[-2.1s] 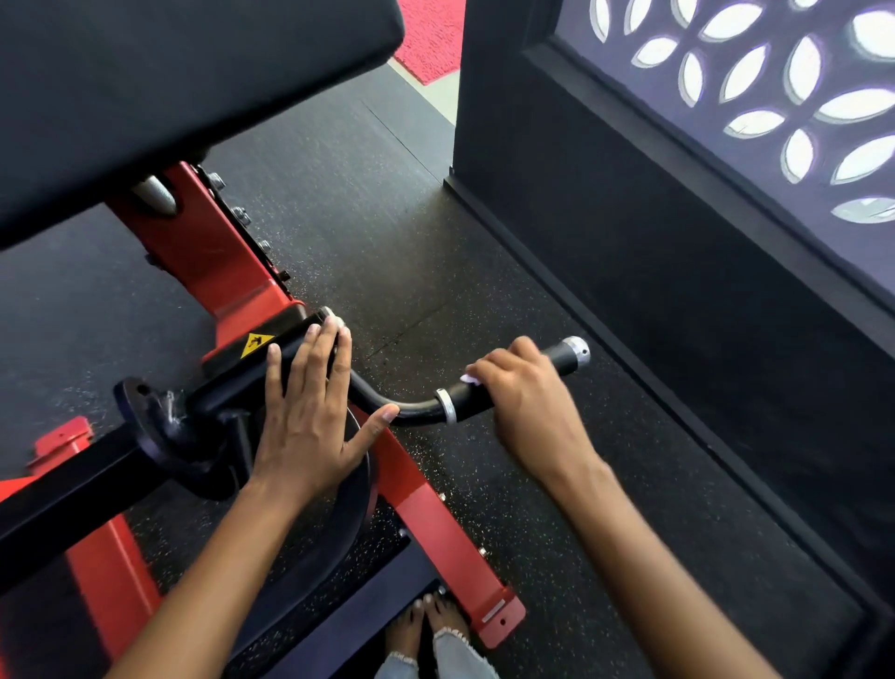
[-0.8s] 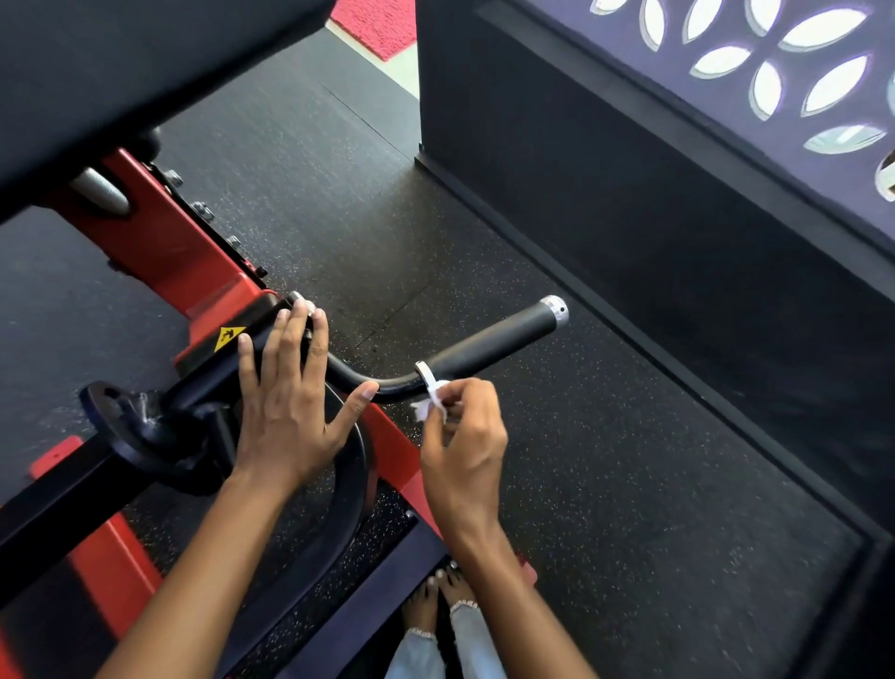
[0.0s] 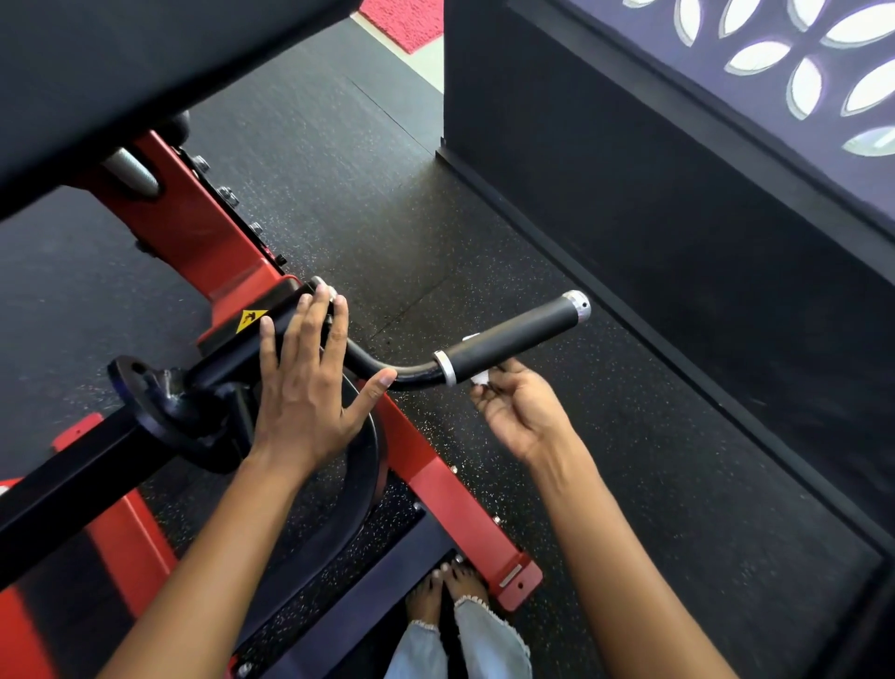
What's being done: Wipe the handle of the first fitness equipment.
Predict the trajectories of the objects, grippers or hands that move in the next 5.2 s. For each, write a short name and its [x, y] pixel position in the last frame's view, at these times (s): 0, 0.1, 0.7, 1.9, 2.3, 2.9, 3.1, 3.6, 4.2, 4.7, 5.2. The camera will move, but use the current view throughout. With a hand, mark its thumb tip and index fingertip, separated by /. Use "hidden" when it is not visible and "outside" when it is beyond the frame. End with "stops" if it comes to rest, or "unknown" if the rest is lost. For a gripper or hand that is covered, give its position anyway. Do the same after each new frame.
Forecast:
small white wipe: [480, 375] [463, 390] [445, 358] [467, 340] [572, 289] [586, 325] [584, 305] [539, 311] [207, 555] [192, 544] [190, 565]
left hand: [390, 367]/[337, 302] [390, 367]/[338, 303] [389, 366]/[349, 322] [389, 365]/[349, 319] [390, 364]/[349, 319] [391, 365]/[350, 318] [390, 365]/[351, 315] [286, 408]/[270, 348] outside/[70, 656] outside outside
right hand: [480, 385]/[474, 351] [471, 394]/[461, 374] [453, 395]/[443, 369] [521, 344]/[494, 319] [603, 315]/[575, 284] [595, 324]/[583, 307] [593, 314]/[582, 288] [565, 313]/[546, 285] [234, 552]/[195, 532] [242, 582]/[192, 566] [219, 605]/[182, 583]

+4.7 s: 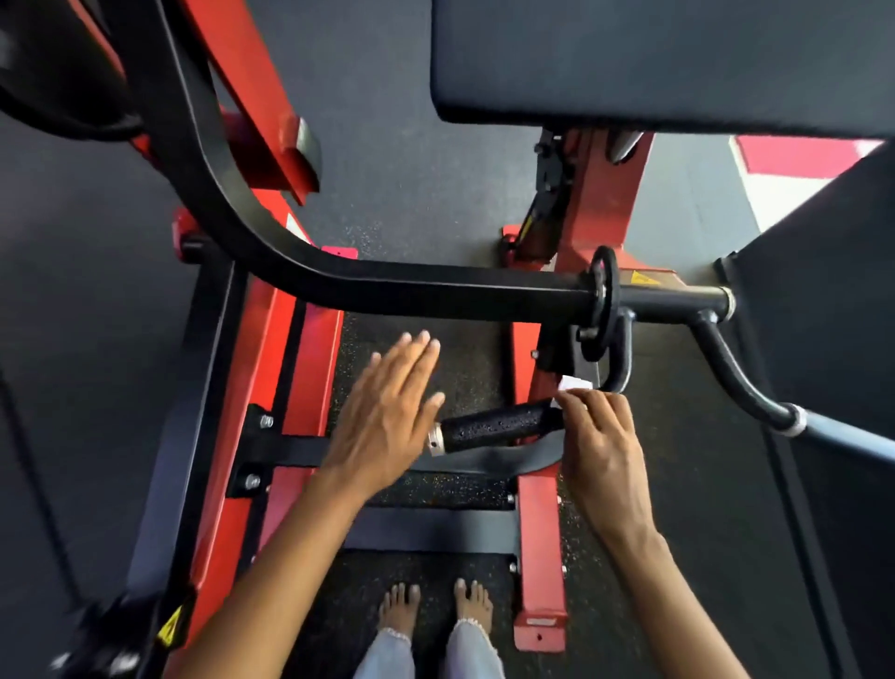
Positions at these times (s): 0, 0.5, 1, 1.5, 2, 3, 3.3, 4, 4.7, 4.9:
small white wipe: [573, 385] [558, 395] [520, 404] [514, 409] [531, 395] [547, 399] [553, 411] [485, 428] [471, 452] [448, 459]
left hand: [437, 385]/[428, 334] [434, 327]/[429, 275] [433, 302]/[443, 268] stops
right hand: [579, 433]/[568, 397] [553, 434]/[548, 401] [525, 437]/[517, 411] [531, 432]/[522, 410] [544, 412]/[537, 406] [568, 423]/[560, 395] [561, 445]/[554, 410] [489, 441]/[483, 430] [468, 452]/[474, 452] [451, 461]/[454, 459]

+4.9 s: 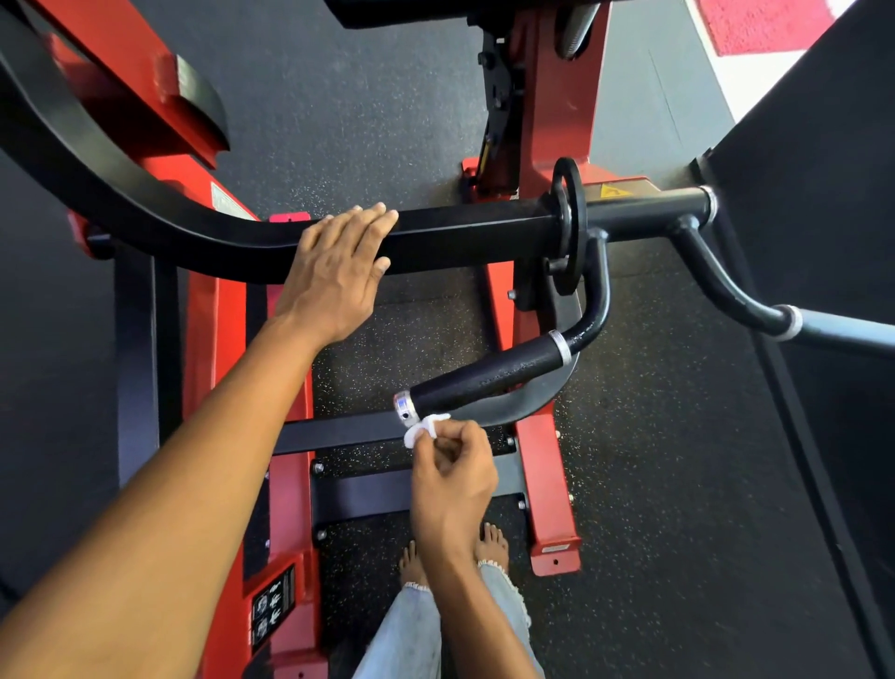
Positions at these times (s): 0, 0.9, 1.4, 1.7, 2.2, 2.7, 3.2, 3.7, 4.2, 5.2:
small white wipe: [424, 428] [446, 415] [580, 356] [535, 346] [539, 332] [567, 375] [570, 375] [381, 398] [377, 396] [394, 412]
left hand: [378, 258]/[387, 212] [379, 258]/[386, 212] [379, 258]/[386, 211] [380, 258]/[387, 212] [379, 259]/[386, 212] [380, 259]/[387, 213] [378, 260]/[386, 212] [370, 263]/[377, 212] [281, 274]/[289, 223] [272, 283]/[288, 222]
right hand: [427, 429]/[429, 428] [445, 416]/[448, 391] [594, 369]/[588, 340] [559, 364]/[546, 323] [572, 367]/[551, 320] [562, 397]/[560, 368] [562, 397]/[563, 364] [425, 420]/[396, 386] [413, 404]/[395, 384] [412, 432]/[406, 414]

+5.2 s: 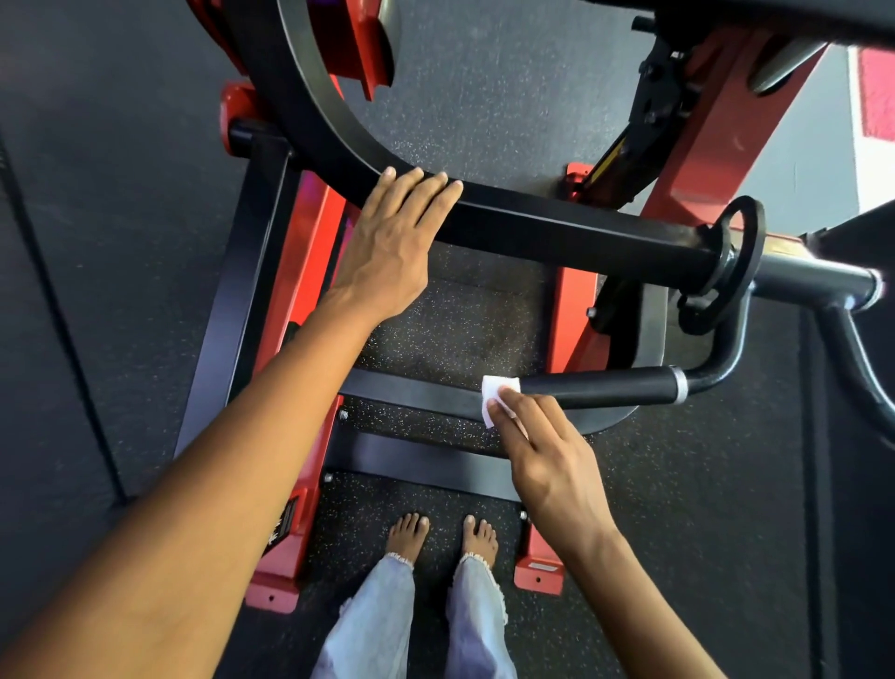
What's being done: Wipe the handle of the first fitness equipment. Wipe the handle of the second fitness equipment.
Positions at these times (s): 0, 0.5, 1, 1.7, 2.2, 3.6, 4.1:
small white wipe: [496, 395] [481, 380] [489, 381] [572, 149] hidden hidden hidden
left hand: [409, 231]/[448, 177] [413, 233]/[447, 179] [422, 235]/[446, 178] [332, 290]/[321, 222] unknown
right hand: [513, 420]/[505, 400] [499, 394]/[492, 385] [489, 397]/[490, 409] [538, 114]/[539, 137] unknown

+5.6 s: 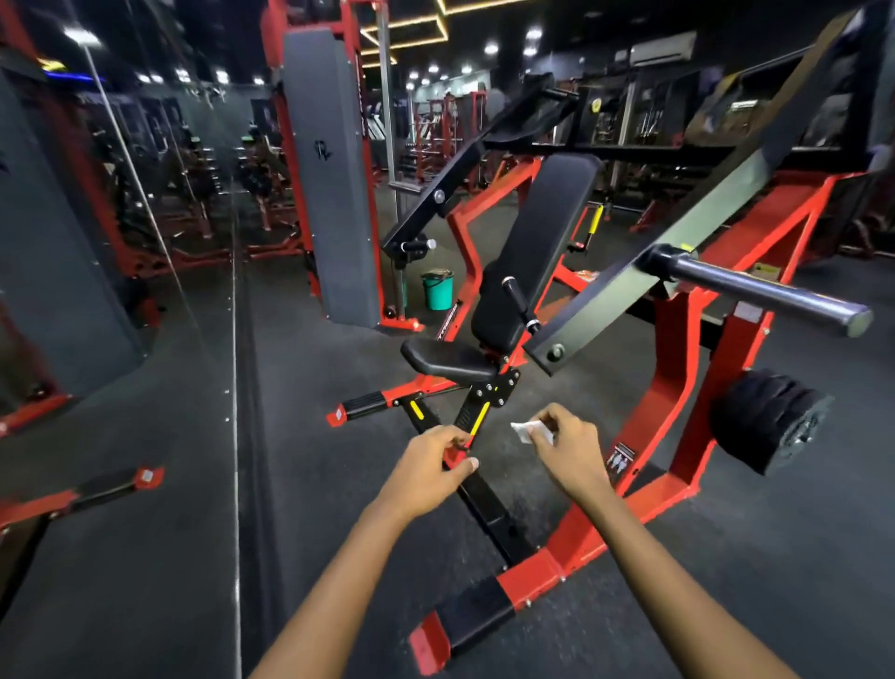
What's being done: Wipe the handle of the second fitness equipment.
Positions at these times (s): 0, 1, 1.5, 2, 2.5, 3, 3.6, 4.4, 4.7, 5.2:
small white wipe: [530, 431] [470, 294] [505, 284] [530, 292] [523, 303] [529, 310] [524, 297] [514, 284] [522, 297] [528, 307]
left hand: [476, 459]/[473, 438] [435, 288]/[440, 282] [475, 276]/[482, 271] [502, 278]/[515, 270] stops
right hand: [530, 430]/[535, 435] [473, 294]/[468, 293] [508, 284]/[506, 282] [531, 294]/[526, 291] [517, 307]/[520, 306] [516, 325]/[529, 308] [510, 307]/[520, 294] [502, 298]/[509, 281] [509, 313]/[517, 296] [515, 318]/[524, 308]

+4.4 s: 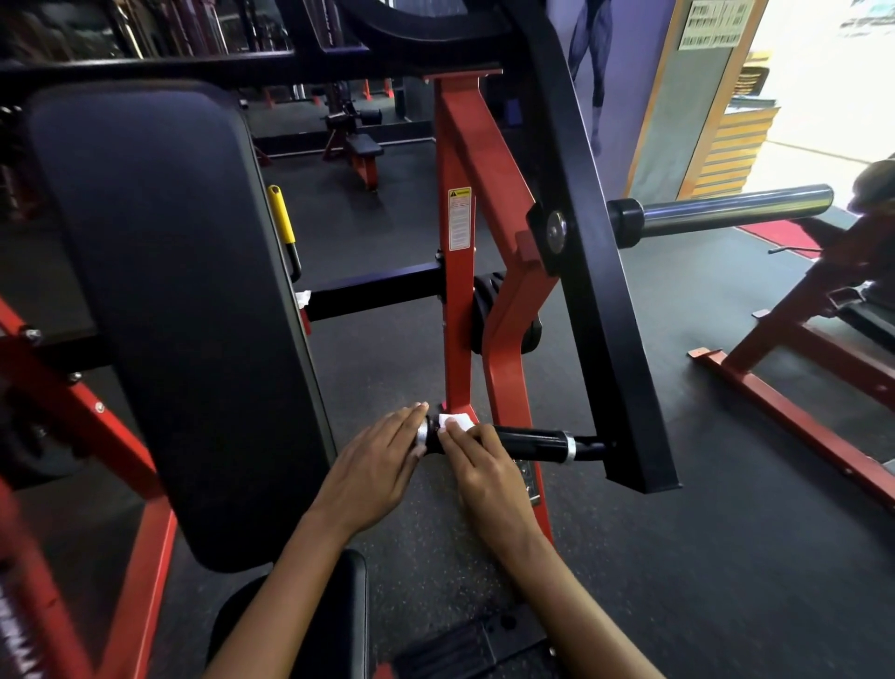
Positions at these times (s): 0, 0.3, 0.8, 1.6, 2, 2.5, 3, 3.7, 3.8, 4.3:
small white wipe: [456, 423] [495, 426] [548, 430] [493, 418] [436, 414] [483, 420] [556, 431] [510, 451] [476, 450] [434, 448]
right hand: [462, 468]/[449, 429] [513, 473]/[497, 435] [556, 468]/[547, 439] [511, 416]/[495, 413] [445, 418]/[434, 419] [514, 444]/[491, 439] [572, 460]/[559, 440] [503, 455]/[502, 452] [475, 453]/[473, 451] [437, 452]/[433, 450]

